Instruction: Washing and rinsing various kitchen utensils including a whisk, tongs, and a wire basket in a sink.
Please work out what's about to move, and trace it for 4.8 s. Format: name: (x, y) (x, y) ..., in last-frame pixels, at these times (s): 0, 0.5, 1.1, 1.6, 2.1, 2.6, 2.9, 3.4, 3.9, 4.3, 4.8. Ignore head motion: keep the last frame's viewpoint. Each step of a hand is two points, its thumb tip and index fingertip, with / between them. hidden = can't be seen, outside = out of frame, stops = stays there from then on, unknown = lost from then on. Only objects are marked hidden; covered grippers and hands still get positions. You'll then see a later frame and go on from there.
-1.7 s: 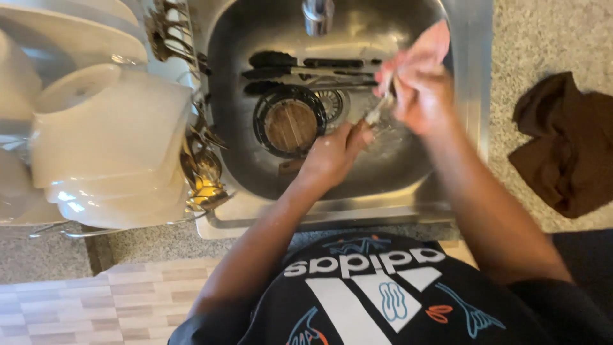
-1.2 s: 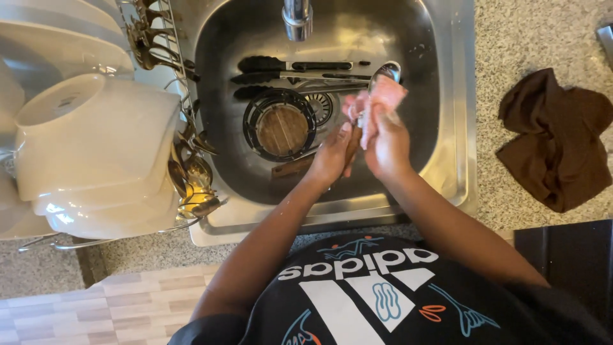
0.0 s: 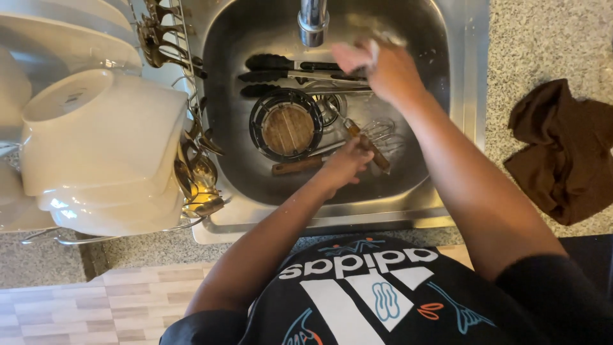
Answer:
pink dishcloth: (354, 58) (325, 59) (329, 130) (324, 147) (339, 100) (429, 59) (367, 118) (396, 106) (410, 47) (400, 66) (401, 93)
short black-tipped metal tongs: (305, 65) (307, 61) (351, 87) (354, 91) (362, 113) (354, 103) (371, 97) (376, 103) (373, 131) (351, 115) (365, 122)
left hand: (372, 153)/(358, 139) (363, 153)/(363, 136) (345, 128)/(352, 129) (340, 122)/(349, 137) (339, 125)/(353, 137) (341, 137)/(364, 144) (360, 142)/(363, 152) (378, 160)/(351, 117) (349, 176)/(348, 145) (350, 164)/(344, 135) (350, 166)/(344, 137)
right hand: (379, 72)/(359, 54) (351, 68)/(344, 58) (334, 141)/(327, 111) (312, 172)/(316, 157) (323, 96)/(336, 96) (438, 38)/(427, 50) (390, 98)/(372, 90) (427, 42)/(419, 41) (398, 72)/(394, 51) (382, 89)/(393, 52) (373, 105)/(367, 92)

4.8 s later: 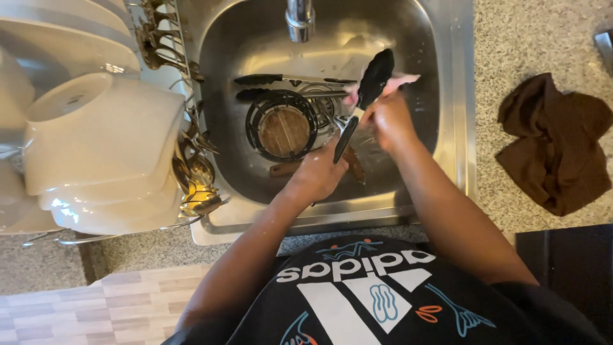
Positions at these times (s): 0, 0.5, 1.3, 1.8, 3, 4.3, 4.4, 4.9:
pink dishcloth: (391, 86) (424, 48) (464, 33) (422, 34) (376, 80) (361, 63) (346, 76) (393, 59)
short black-tipped metal tongs: (356, 115) (359, 103) (366, 113) (365, 121) (348, 111) (358, 114) (361, 114) (370, 144)
long black-tipped metal tongs: (313, 86) (313, 86) (313, 86) (313, 86) (313, 86) (313, 86) (313, 86) (317, 44)
left hand: (344, 160)/(337, 133) (334, 144)/(326, 132) (330, 139)/(335, 138) (329, 145)/(340, 144) (340, 158)/(332, 143) (353, 155)/(337, 125) (353, 156)/(339, 124) (352, 175)/(351, 142)
right hand: (364, 100)/(357, 87) (395, 66)/(388, 51) (460, 19)/(466, 12) (396, 31)/(404, 25) (359, 102)/(369, 68) (353, 80)/(355, 75) (338, 88)/(339, 74) (379, 85)/(379, 59)

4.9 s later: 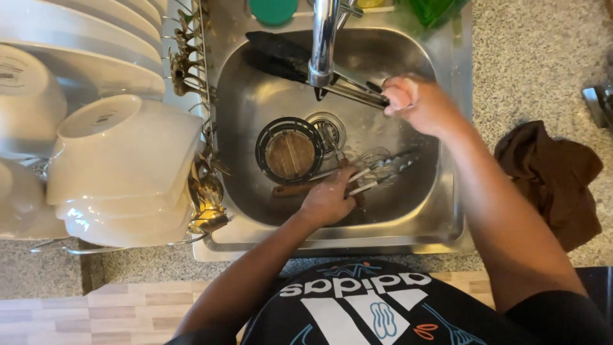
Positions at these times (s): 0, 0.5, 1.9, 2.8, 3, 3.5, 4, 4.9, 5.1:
pink dishcloth: (398, 97) (379, 148) (359, 125) (367, 123) (392, 78) (408, 69) (338, 156) (363, 159) (414, 104)
long black-tipped metal tongs: (330, 80) (343, 123) (353, 149) (351, 155) (359, 150) (353, 146) stops
left hand: (354, 201)/(355, 170) (357, 152)/(350, 152) (341, 172)/(348, 177) (338, 202)/(345, 180) (333, 209)/(339, 185) (326, 202)/(324, 172) (331, 194)/(327, 164) (334, 185)/(324, 172) (334, 188)/(326, 176)
right hand: (385, 119)/(386, 95) (361, 164)/(367, 153) (358, 140)/(355, 134) (364, 138)/(354, 122) (386, 90)/(379, 77) (408, 66)/(399, 62) (332, 160)/(329, 153) (360, 150)/(357, 153) (410, 110)/(414, 104)

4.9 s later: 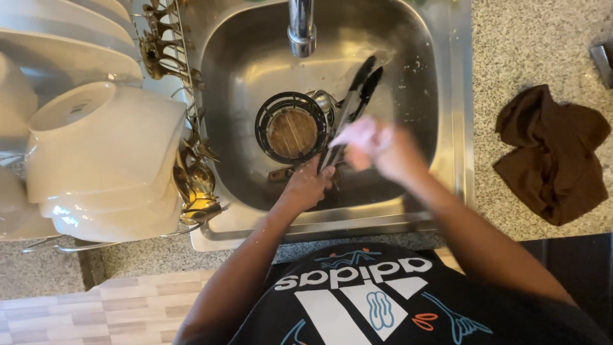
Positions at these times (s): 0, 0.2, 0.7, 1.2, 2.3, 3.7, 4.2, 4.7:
pink dishcloth: (360, 137) (415, 76) (363, 114) (397, 108) (444, 87) (395, 114) (336, 118) (345, 101)
long black-tipped metal tongs: (343, 127) (345, 126) (346, 130) (356, 136) (356, 136) (352, 94) (355, 95) (353, 101)
left hand: (331, 166)/(320, 154) (332, 170)/(323, 158) (336, 169)/(324, 155) (333, 188)/(324, 164) (302, 181)/(318, 179) (325, 131)/(341, 174) (339, 147)/(355, 147) (326, 133)/(357, 126)
right hand: (357, 129)/(353, 132) (408, 82)/(412, 75) (364, 118)/(359, 119) (398, 98)/(398, 100) (416, 75)/(438, 71) (389, 108)/(397, 93) (318, 115)/(317, 120) (329, 101)/(338, 78)

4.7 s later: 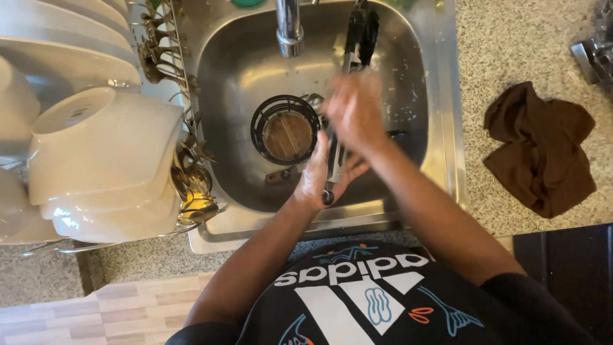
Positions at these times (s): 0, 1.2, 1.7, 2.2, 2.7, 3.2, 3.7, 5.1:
pink dishcloth: (337, 98) (327, 125) stops
long black-tipped metal tongs: (347, 101) (311, 85) (292, 75) (302, 81) (306, 101) stops
black wire basket with wooden base: (285, 131) (285, 131) (285, 131) (285, 131) (285, 126) (313, 121) (294, 112) (304, 99)
left hand: (321, 132)/(352, 126) (306, 128)/(320, 89) (314, 83)/(305, 66) (294, 65)/(295, 68) (330, 132)/(303, 117) (297, 105)/(307, 109) (245, 103)/(264, 110) (282, 79)/(286, 69)
right hand: (324, 102)/(331, 80) (348, 36)/(355, 9) unknown

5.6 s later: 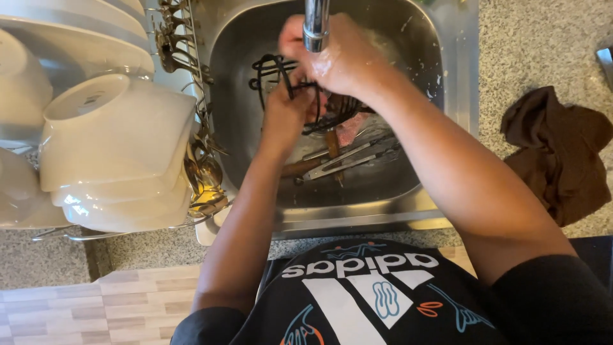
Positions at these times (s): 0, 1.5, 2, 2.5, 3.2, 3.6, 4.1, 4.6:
black wire basket with wooden base: (306, 94) (322, 98) (298, 103) (292, 86) (405, 84) (406, 103) (401, 114) (449, 97)
left hand: (313, 89)/(314, 81) (266, 90)/(285, 104) (264, 92)/(276, 103) (286, 92)/(297, 91) (345, 77)/(362, 88) (356, 76)/(367, 73) (364, 97)/(357, 94) (407, 88)/(398, 73)
right hand: (297, 50)/(294, 64) (310, 59)/(291, 50) (273, 64)/(260, 45) (325, 30)/(296, 12) (467, 29)/(446, 44) (460, 71)/(455, 49) (515, 113)/(515, 91) (529, 131)/(554, 114)

